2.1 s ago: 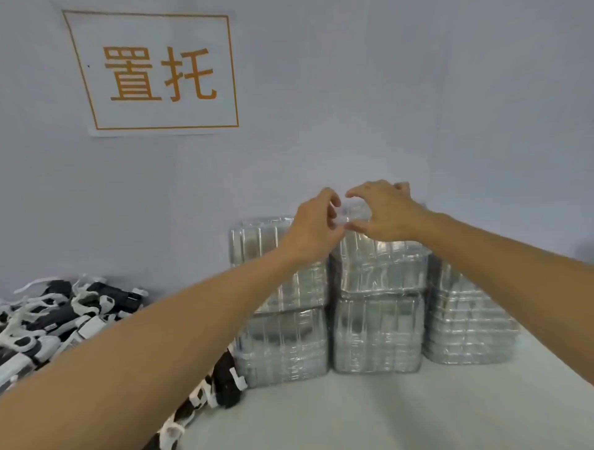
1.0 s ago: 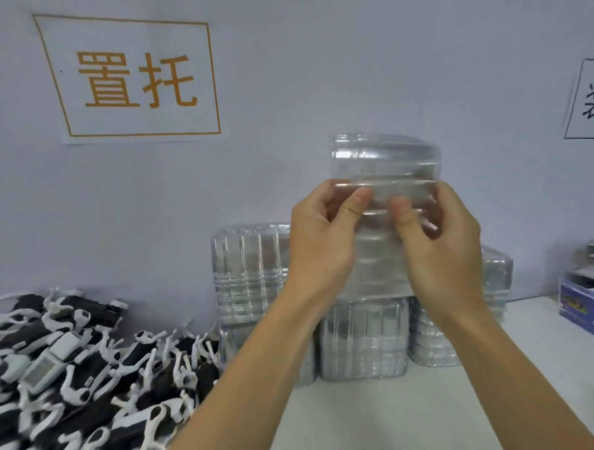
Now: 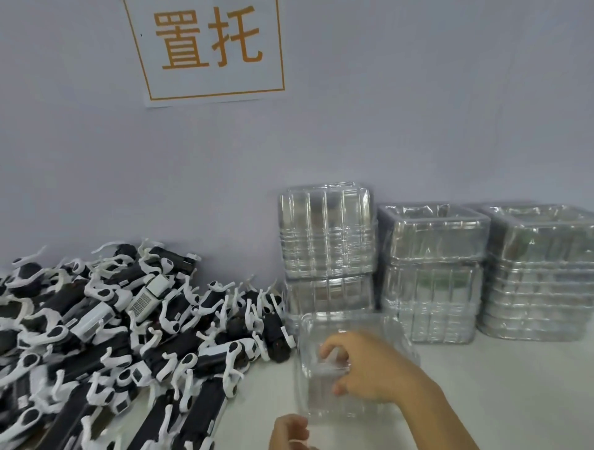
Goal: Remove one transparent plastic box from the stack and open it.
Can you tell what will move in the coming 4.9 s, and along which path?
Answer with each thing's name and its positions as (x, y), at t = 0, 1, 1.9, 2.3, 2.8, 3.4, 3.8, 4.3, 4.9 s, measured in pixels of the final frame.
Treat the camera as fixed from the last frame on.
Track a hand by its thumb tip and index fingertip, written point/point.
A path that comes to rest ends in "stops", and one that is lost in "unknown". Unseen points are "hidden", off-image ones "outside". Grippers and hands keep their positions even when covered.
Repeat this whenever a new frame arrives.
nested bunch of clear plastic trays: (353, 366) (338, 339) (403, 362) (453, 341) (395, 355) (395, 353) (430, 350) (456, 377) (463, 380)
clear plastic tray: hidden hidden hidden (383, 366) (375, 369) (373, 368) (347, 382) (350, 401) (334, 394)
left hand: (305, 439)/(304, 428) (309, 322)/(325, 326) (363, 350)/(378, 346) (345, 366)/(359, 367) (369, 378)/(357, 373) (361, 353)/(360, 357) (307, 355)/(309, 371) (312, 353)/(306, 328) (298, 360)/(302, 353)
right hand: (328, 390)/(315, 353) (348, 331)/(347, 307) (387, 347)/(396, 285) (437, 322)/(450, 278) (391, 338)/(413, 266) (384, 359)/(402, 272) (420, 346)/(450, 254) (470, 394)/(460, 294) unknown

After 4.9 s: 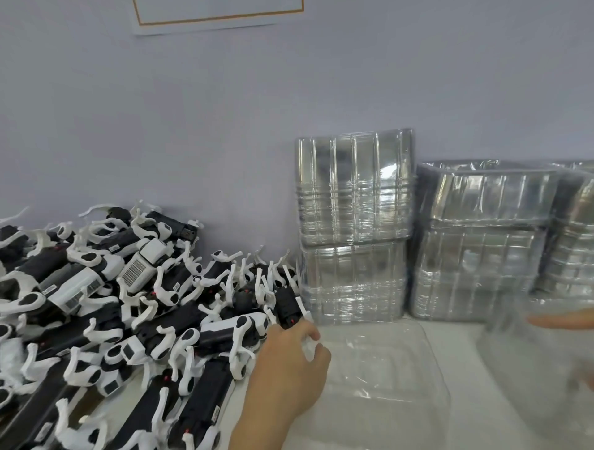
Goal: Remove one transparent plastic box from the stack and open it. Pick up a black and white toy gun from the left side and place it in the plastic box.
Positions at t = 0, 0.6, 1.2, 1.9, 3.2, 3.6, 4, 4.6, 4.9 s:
clear plastic tray: (371, 382) (371, 382) (371, 382) (419, 377) (374, 378) (366, 375) (382, 379) (382, 379) (373, 379)
black and white toy robot dog: (288, 304) (289, 298) (290, 292) (254, 233) (270, 280) (283, 275) (324, 271) (436, 251) (381, 275)
left hand: (321, 338)/(325, 329) (303, 286)/(304, 286) (276, 274)/(288, 272) (231, 225)/(248, 221) (266, 292)/(279, 287) (279, 285)/(293, 277) (333, 292)/(346, 281) (343, 292)/(357, 288) (319, 331)/(303, 307)

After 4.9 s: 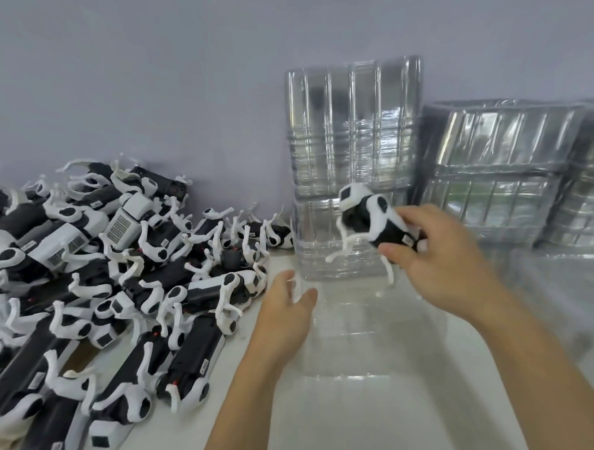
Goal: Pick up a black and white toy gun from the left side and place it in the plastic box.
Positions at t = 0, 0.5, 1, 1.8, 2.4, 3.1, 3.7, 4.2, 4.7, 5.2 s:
clear plastic tray: (367, 329) (353, 331) (343, 339) (341, 336) (341, 335) (346, 335) (345, 333) (347, 330) (350, 321) (350, 320)
black and white toy robot dog: (379, 225) (351, 283) (336, 294) (333, 303) (338, 300) (346, 303) (345, 299) (346, 298) (336, 297) (336, 298)
left hand: (313, 284)/(297, 262) (316, 281)/(311, 254) (303, 271)/(306, 268) (291, 295)/(301, 265) (324, 297)/(320, 283) (326, 302)/(313, 296) (329, 298)/(319, 292) (335, 297)/(319, 291) (290, 267)/(300, 263) (288, 269)/(301, 262)
right hand: (376, 242)/(375, 222) (360, 293)/(345, 272) (342, 301)/(328, 287) (342, 308)/(323, 279) (345, 306)/(331, 288) (368, 282)/(374, 270) (374, 278)/(369, 280) (372, 294)/(372, 284) (306, 293)/(301, 292) (320, 287)/(314, 296)

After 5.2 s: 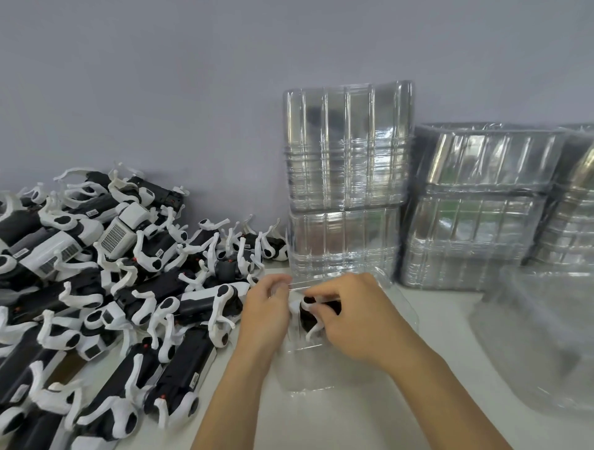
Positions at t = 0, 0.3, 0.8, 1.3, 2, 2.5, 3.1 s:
black and white toy robot dog: (329, 312) (338, 309) (337, 311) (334, 313) (344, 309) stops
left hand: (282, 282)/(295, 275) (299, 284)/(296, 273) (298, 286)/(293, 272) (297, 288)/(296, 273) (332, 281)/(336, 271) (383, 343)/(344, 304) (375, 348)/(351, 292)
right hand: (313, 301)/(307, 309) (359, 288)/(359, 287) (341, 294)/(335, 293) (336, 295)/(335, 297) (373, 273)/(370, 260) (372, 275)/(368, 259) (373, 268)/(366, 256)

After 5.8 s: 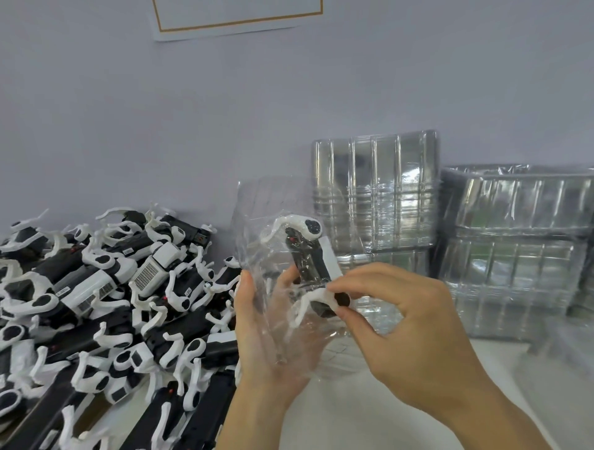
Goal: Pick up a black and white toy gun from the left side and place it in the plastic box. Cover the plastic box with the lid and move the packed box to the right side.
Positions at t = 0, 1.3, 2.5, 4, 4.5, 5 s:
nested bunch of clear plastic trays: (562, 380) (562, 380) (562, 380) outside outside outside
clear plastic tray: (292, 278) (319, 284) (382, 366) (443, 384) hidden hidden
black and white toy robot dog: (313, 264) (334, 270) (387, 331) (442, 358) hidden hidden
left hand: (250, 270)/(297, 267) (287, 268)/(331, 271) (417, 378)/(395, 317) (368, 323)/(368, 331) unknown
right hand: (337, 308)/(326, 290) (364, 282)/(359, 236) (528, 271)/(511, 257) outside unknown

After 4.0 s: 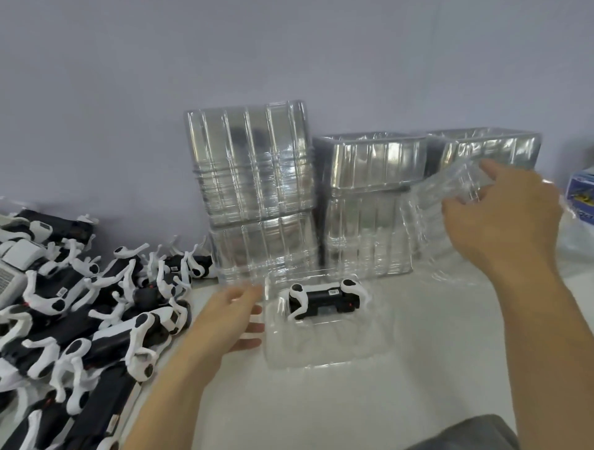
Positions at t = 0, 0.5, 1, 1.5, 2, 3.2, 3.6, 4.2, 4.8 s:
nested bunch of clear plastic trays: (473, 221) (424, 230) (368, 239) (304, 251) (263, 289) (297, 254) (366, 264) (411, 270) (402, 291)
clear plastic tray: hidden hidden hidden hidden hidden (281, 319) (279, 339) (279, 338) (275, 341)

